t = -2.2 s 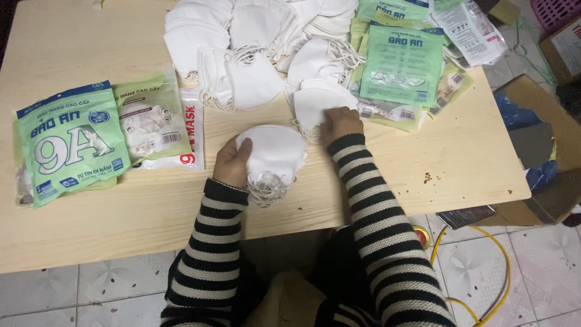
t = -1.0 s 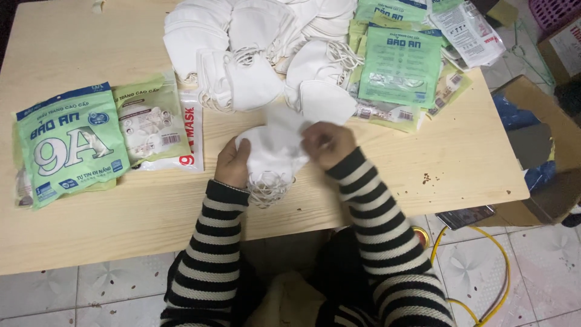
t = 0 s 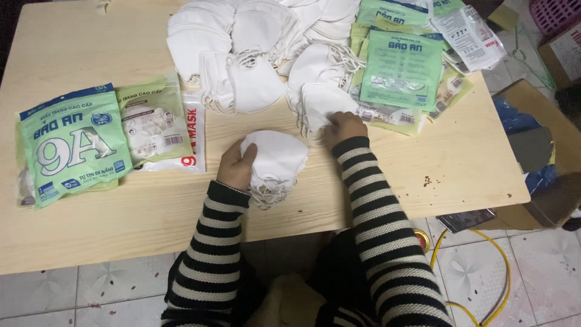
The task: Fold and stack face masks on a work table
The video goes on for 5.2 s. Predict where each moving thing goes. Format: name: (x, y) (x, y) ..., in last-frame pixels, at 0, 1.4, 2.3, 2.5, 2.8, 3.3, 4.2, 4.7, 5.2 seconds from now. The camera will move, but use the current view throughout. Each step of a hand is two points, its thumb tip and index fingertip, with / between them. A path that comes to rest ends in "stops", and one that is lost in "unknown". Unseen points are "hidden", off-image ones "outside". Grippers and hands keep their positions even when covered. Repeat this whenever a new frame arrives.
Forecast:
stack of white face masks: (274, 163) (274, 170) (270, 173) (268, 174) (272, 169) (273, 169) (271, 166) (270, 164) (266, 165)
white face mask: (328, 104) (326, 103) (274, 145) (267, 150) (273, 150) (275, 155) (273, 152) (269, 152) hidden
white face mask: hidden hidden (325, 102) (325, 102) (325, 102) (325, 102) (325, 102) (326, 93) (264, 154)
left hand: (254, 143)/(258, 137) (262, 157)/(256, 135) (239, 130)/(265, 146) (250, 138)/(257, 138) (256, 142)/(264, 137) (257, 143)/(265, 138) (256, 141)/(258, 133) (249, 143)/(253, 135) (234, 132)/(246, 129)
right hand: (329, 126)/(331, 118) (325, 130)/(328, 116) (293, 151)/(291, 140) (274, 165)/(273, 159) (282, 148)/(292, 125) (300, 134)/(302, 131) (319, 120)/(324, 108) (332, 113)/(334, 108) (278, 161)/(276, 157)

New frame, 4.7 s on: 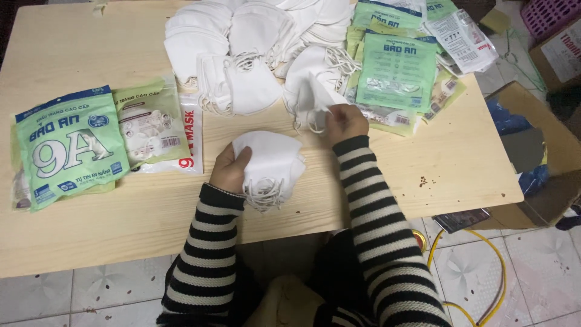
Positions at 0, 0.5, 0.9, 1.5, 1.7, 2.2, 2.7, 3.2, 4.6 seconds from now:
white face mask: (323, 96) (263, 157) (264, 153) (265, 154) (263, 153) hidden hidden hidden hidden
white face mask: hidden (322, 104) (322, 104) (317, 104) (301, 116) (268, 153) (260, 165) (271, 165) hidden
white face mask: hidden hidden hidden hidden hidden (318, 107) (318, 107) (318, 107) (262, 161)
left hand: (248, 146)/(251, 138) (232, 135)/(244, 132) (249, 141)/(251, 136) (248, 143)/(251, 137) (244, 141)/(248, 136) (243, 138)/(249, 134) (252, 142)/(259, 136) (260, 150)/(267, 143) (234, 133)/(257, 155)
right hand: (329, 116)/(331, 111) (276, 164)/(275, 160) (308, 127)/(309, 123) (328, 117)/(324, 111) (326, 114)/(318, 109) (303, 141)/(297, 135) (264, 161)/(263, 147) (285, 148)/(291, 140) (285, 162)/(281, 154)

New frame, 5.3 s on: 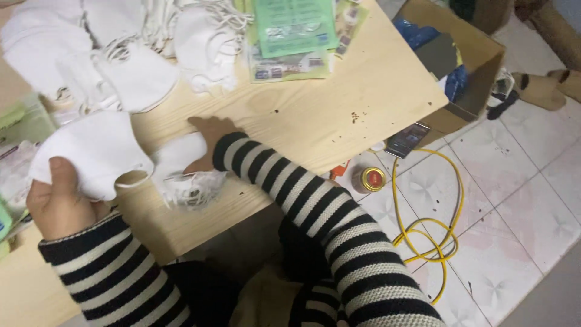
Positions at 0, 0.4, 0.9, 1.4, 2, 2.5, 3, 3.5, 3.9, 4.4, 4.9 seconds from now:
stack of white face masks: (186, 165) (191, 104) (196, 95) (200, 96) (207, 82) stops
white face mask: (93, 153) (111, 149) (129, 149) (159, 151) (150, 133) hidden hidden hidden hidden hidden hidden
white face mask: hidden hidden hidden hidden (206, 137) (194, 154) (187, 152) (197, 149) (189, 151) (176, 154) (150, 151)
left hand: (59, 157)/(62, 140) (76, 149)/(75, 135) (95, 151)/(95, 136) (122, 148)/(124, 139) (120, 138)/(129, 132) (161, 140)/(170, 129) (150, 147)/(152, 163) (156, 145)/(169, 138) (161, 145)/(170, 138) (140, 149)/(148, 139) (121, 153)/(129, 141)
right hand: (186, 173)/(188, 119) (201, 111)/(190, 65) (217, 95)/(194, 66) (222, 103)/(198, 78) (207, 118)/(209, 115) (191, 138)/(192, 133) (193, 128)/(196, 124) (201, 124)/(202, 119) (193, 128)/(194, 125) (226, 107)/(227, 78) (228, 77)/(232, 72)

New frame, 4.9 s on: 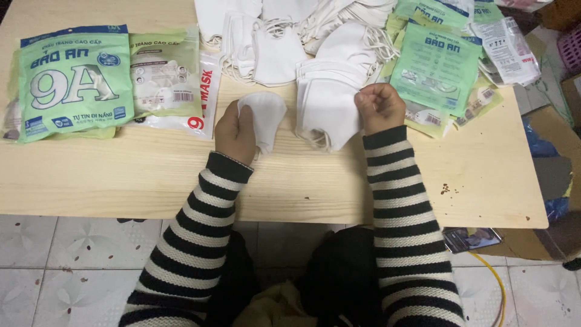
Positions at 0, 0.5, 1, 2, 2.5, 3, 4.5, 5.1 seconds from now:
white face mask: (330, 111) (294, 132) (273, 126) hidden hidden hidden hidden hidden
white face mask: hidden (329, 90) (325, 99) (288, 130) (285, 132) (280, 131) hidden hidden
white face mask: hidden hidden hidden hidden (326, 98) (329, 105) (287, 133) hidden
white face mask: hidden hidden hidden hidden hidden hidden (331, 96) (310, 118)
small stack of white face masks: hidden (288, 142) (272, 133) (286, 140) (283, 141) (278, 140) (284, 142) (273, 139)
left hand: (244, 107)/(253, 101) (263, 110)/(273, 104) (256, 109)/(261, 103) (261, 109)/(274, 107) (262, 114)/(269, 107) (258, 112)/(265, 108) (264, 117)/(268, 106) (260, 113)/(265, 104)
right hand: (357, 92)/(364, 90) (320, 108)/(325, 105) (331, 107)/(341, 90) (312, 113)/(316, 108) (340, 101)/(350, 89) (345, 108)/(358, 102) (337, 117)/(361, 84) (327, 104)/(332, 99)

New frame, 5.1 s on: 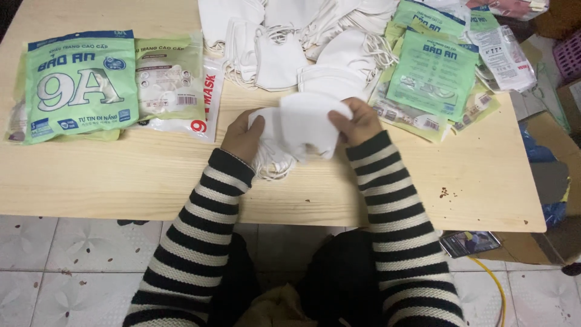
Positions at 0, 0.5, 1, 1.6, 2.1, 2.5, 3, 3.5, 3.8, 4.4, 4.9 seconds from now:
white face mask: (311, 123) (288, 136) (286, 136) hidden hidden hidden hidden hidden hidden hidden hidden
white face mask: hidden (328, 95) (327, 99) (292, 131) (284, 137) (288, 139) hidden hidden hidden hidden hidden
white face mask: hidden hidden hidden hidden (330, 93) (329, 98) (302, 115) (285, 134) (285, 132) (277, 123) hidden
white face mask: hidden hidden hidden hidden hidden hidden hidden hidden (322, 95) (336, 88) (289, 125)
small stack of white face masks: (275, 144) (286, 146) (283, 146) (281, 148) (283, 148) (285, 148) (281, 144) (281, 145) (281, 143) (281, 159) (281, 159)
left hand: (262, 117)/(267, 109) (266, 121)/(269, 112) (268, 122)/(268, 113) (263, 118)/(267, 111) (270, 128)/(266, 108) (268, 134)/(283, 132) (261, 101)/(276, 121) (265, 127)/(259, 121) (258, 130)/(261, 120) (255, 112)/(252, 116) (264, 110)/(269, 112)
right hand: (328, 110)/(333, 105) (329, 108)/(330, 108) (336, 116)/(339, 109) (311, 137)/(311, 129) (317, 121)/(317, 115) (338, 119)/(342, 106) (319, 120)/(320, 113) (338, 108)/(338, 100) (327, 110)/(351, 81) (360, 92)/(358, 90) (307, 120)/(310, 118)

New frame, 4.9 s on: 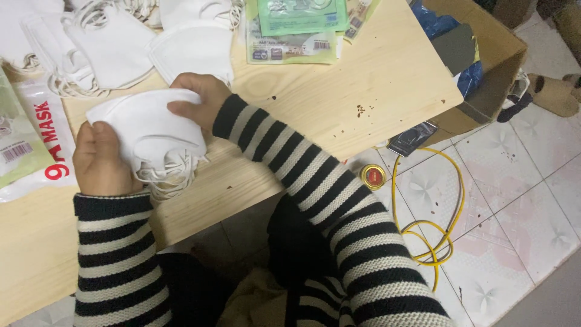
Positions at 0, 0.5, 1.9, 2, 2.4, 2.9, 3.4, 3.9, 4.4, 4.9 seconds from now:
white face mask: (150, 123) (129, 120) hidden hidden hidden hidden hidden hidden hidden hidden
white face mask: (192, 56) (186, 59) (138, 125) (138, 125) (131, 108) (129, 128) (9, 116) (26, 116) (99, 123) (144, 134)
small stack of white face masks: (171, 162) (171, 162) (171, 162) (171, 162) (171, 162) (171, 162) (157, 150) (171, 149) (206, 83) (202, 76)
left hand: (100, 122)/(112, 120) (85, 123)/(87, 110) (96, 122)/(108, 112) (98, 121)/(109, 114) (119, 123)/(133, 119) (97, 121)/(111, 122) (2, 135)/(6, 112) (12, 132)/(12, 115) (76, 128)/(66, 118) (125, 133)/(119, 120)
right hand: (169, 107)/(174, 102) (206, 68)/(203, 64) (161, 141)/(156, 129) (160, 140)/(158, 129) (162, 112)/(154, 104) (158, 141)/(148, 136) (163, 155)/(157, 118) (176, 155)/(170, 128) (217, 85)/(218, 50) (217, 89)/(204, 40)

